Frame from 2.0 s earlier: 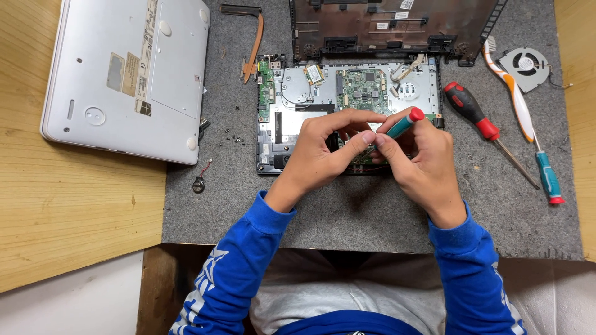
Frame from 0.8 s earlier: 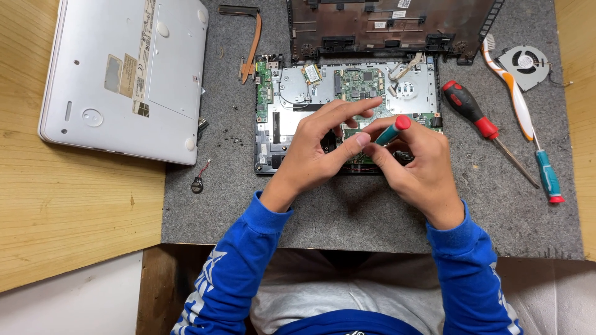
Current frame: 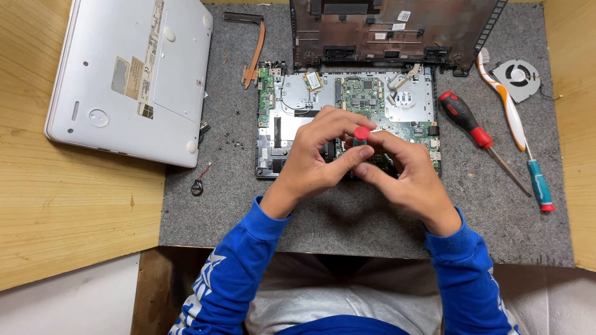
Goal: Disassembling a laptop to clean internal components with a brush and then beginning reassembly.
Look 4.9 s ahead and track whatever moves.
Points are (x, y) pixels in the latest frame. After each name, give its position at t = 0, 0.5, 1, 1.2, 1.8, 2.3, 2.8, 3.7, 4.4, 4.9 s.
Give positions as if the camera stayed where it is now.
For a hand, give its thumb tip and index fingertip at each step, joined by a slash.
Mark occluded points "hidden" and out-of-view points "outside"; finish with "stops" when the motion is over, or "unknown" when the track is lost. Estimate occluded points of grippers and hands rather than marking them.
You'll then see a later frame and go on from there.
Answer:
small teal screwdriver with red cap: (359, 142) (386, 128) (419, 119) (438, 117) (459, 158) (458, 142) (464, 169) (444, 208) stops
green motherboard: (365, 104) (365, 104) (365, 104) (365, 104) (365, 104) (401, 122) (378, 85) (412, 89) (349, 54) (352, 46)
white and orange toothbrush: (504, 98) (504, 98) (504, 98) (504, 98) (504, 98) (504, 98) (504, 98) (552, 66) (403, 96) (382, 119)
left hand: (375, 149)/(370, 139) (352, 125)/(362, 110) (366, 149)/(368, 147) (356, 142)/(360, 142) (264, 137)/(239, 101) (350, 135)/(332, 116) (317, 87)/(314, 71) (346, 96)/(348, 98) (307, 70)/(317, 73) (320, 74)/(339, 76)
right hand: (354, 166)/(351, 146) (374, 145)/(365, 128) (404, 132)/(395, 117) (422, 127)/(418, 109) (459, 171)/(478, 158) (413, 155)/(443, 139) (453, 161)/(467, 139) (555, 96)/(559, 89) (409, 98)/(423, 102) (386, 121)/(398, 123)

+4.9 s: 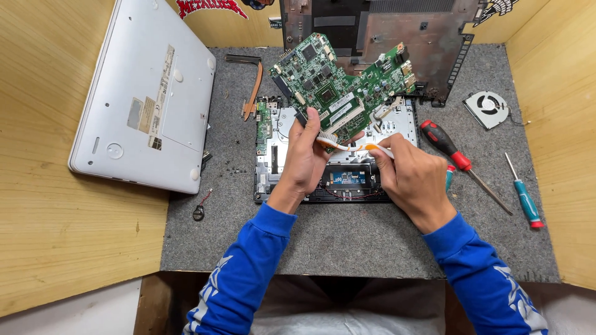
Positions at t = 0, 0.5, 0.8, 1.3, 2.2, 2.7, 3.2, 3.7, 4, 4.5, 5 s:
green motherboard: (335, 91) (321, 91) (331, 97) (322, 92) (334, 96) (387, 143) (391, 124) (348, 114) (354, 121) stops
white and orange toothbrush: (369, 147) (410, 128) (402, 127) (365, 157) (430, 107) (451, 113) (433, 128) (386, 147) (427, 111) (415, 130) (369, 152)
left hand: (312, 110)/(329, 110) (314, 110)/(316, 115) (321, 111)/(330, 116) (325, 113)/(320, 112) (320, 115)/(329, 122) (370, 153)/(385, 156) (316, 127)/(330, 110) (302, 107)/(353, 106) (318, 111)/(364, 113) (307, 116)/(366, 123) (300, 121)/(328, 118)
right hand: (373, 148)/(384, 150) (415, 128)/(416, 132) (404, 128)/(413, 131) (369, 158)/(371, 156) (440, 114)/(435, 125) (432, 120)/(415, 117) (403, 138)/(400, 142) (393, 149)/(399, 141) (439, 120)/(446, 123) (420, 136)/(428, 141) (380, 160)/(378, 163)

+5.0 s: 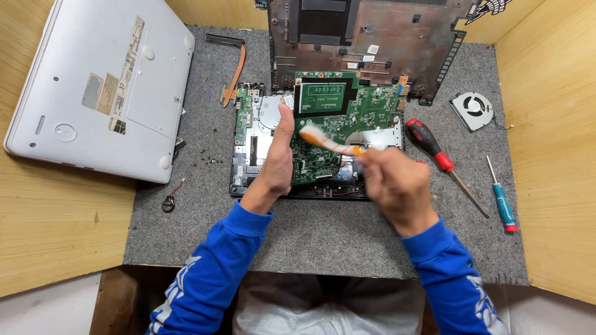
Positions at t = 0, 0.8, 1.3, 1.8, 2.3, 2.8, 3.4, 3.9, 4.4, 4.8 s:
green motherboard: (340, 119) (329, 116) (309, 102) (305, 102) (315, 97) (188, 54) (163, 61) (161, 76) stops
white and orange toothbrush: (352, 150) (356, 157) (322, 167) (393, 125) (358, 150) (360, 145) (347, 159) (360, 153) (365, 154) (364, 166)
left hand: (280, 112)/(311, 111) (275, 105)/(331, 101) (249, 91)/(305, 84) (273, 103)/(299, 90) (273, 94)/(280, 100) (190, 74)/(198, 74) (175, 81)/(96, 55) (202, 81)/(199, 59) (307, 124)/(306, 104) (293, 118)/(287, 100)
right hand: (362, 158)/(361, 162) (364, 166)/(368, 170) (335, 167)/(348, 180) (403, 128)/(404, 139) (365, 151)/(372, 153) (368, 148)/(376, 156) (357, 163)/(367, 163) (368, 156)/(380, 146) (377, 160)/(386, 163) (378, 171)/(389, 174)

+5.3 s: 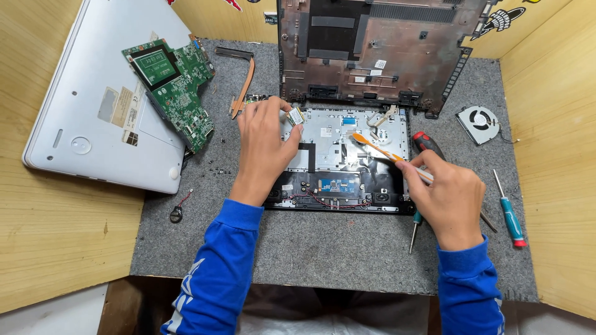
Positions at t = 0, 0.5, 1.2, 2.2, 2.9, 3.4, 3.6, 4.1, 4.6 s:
small teal screwdriver with red cap: (416, 220) (416, 220) (416, 220) (416, 220) (416, 220) (416, 220) (416, 220) (431, 195) (239, 110)
white and orange toothbrush: (395, 158) (375, 163) (376, 164) (329, 167) (483, 107) (488, 102) (458, 122) (451, 128) (451, 128)
copper-lined black laptop bottom cover: (374, 43) (374, 43) (374, 43) (374, 43) (361, 46) (346, 45) stops
small wireless card with white label: (295, 116) (282, 106) (293, 110) (302, 116) stops
left hand: (297, 130)/(289, 114) (286, 117)/(284, 102) (291, 120)/(292, 94) (251, 114)/(246, 100) (295, 74)/(276, 65) (271, 59)/(253, 39) (254, 81)/(239, 70) (237, 88)/(233, 87) (239, 87)/(252, 91)
right hand: (407, 163)/(418, 172) (385, 169)/(394, 176) (382, 170)/(389, 174) (328, 168)/(330, 170) (491, 128)/(479, 119) (490, 128)/(476, 117) (471, 146)/(458, 128) (444, 199)/(467, 183) (292, 110)/(307, 87)

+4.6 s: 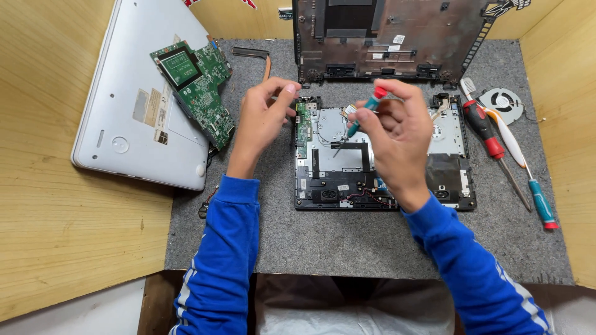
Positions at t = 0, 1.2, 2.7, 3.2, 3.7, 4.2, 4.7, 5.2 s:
small teal screwdriver with red cap: (359, 121) (262, 114) (275, 117) (278, 108) (272, 112) (276, 108) (289, 115) (288, 114)
left hand: (291, 86)/(300, 89) (287, 115)/(296, 95) (313, 115)/(297, 87) (295, 111)/(303, 106) (302, 116)/(290, 106) (297, 117)/(279, 99) (282, 112)/(294, 104) (283, 111)/(295, 102)
right hand: (359, 109)/(378, 86) (293, 124)/(312, 98) (289, 135)/(286, 113) (291, 128)/(283, 128) (281, 140)/(288, 111) (290, 133)/(290, 123) (291, 132)/(290, 117) (292, 133)/(289, 116)

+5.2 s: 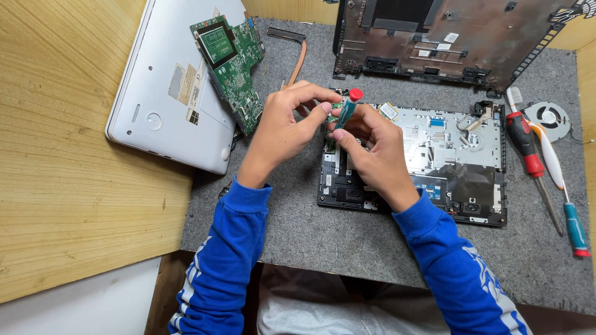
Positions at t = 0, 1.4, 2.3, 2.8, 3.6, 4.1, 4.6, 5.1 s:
small teal screwdriver with red cap: (345, 114) (382, 92) (369, 69) (357, 77) (368, 68) (361, 84) (360, 77) (358, 85)
left hand: (328, 107)/(343, 99) (341, 125)/(352, 92) (311, 132)/(317, 109) (332, 89)/(342, 70) (366, 73)/(371, 52) (378, 85)/(375, 78) (364, 84)/(367, 63) (378, 86)/(348, 85)
right hand: (332, 131)/(332, 113) (362, 107)/(367, 90) (352, 86)/(359, 72) (346, 92)/(350, 79) (353, 86)/(347, 94) (344, 97)/(353, 93) (353, 94)/(344, 93) (345, 100)/(365, 104)

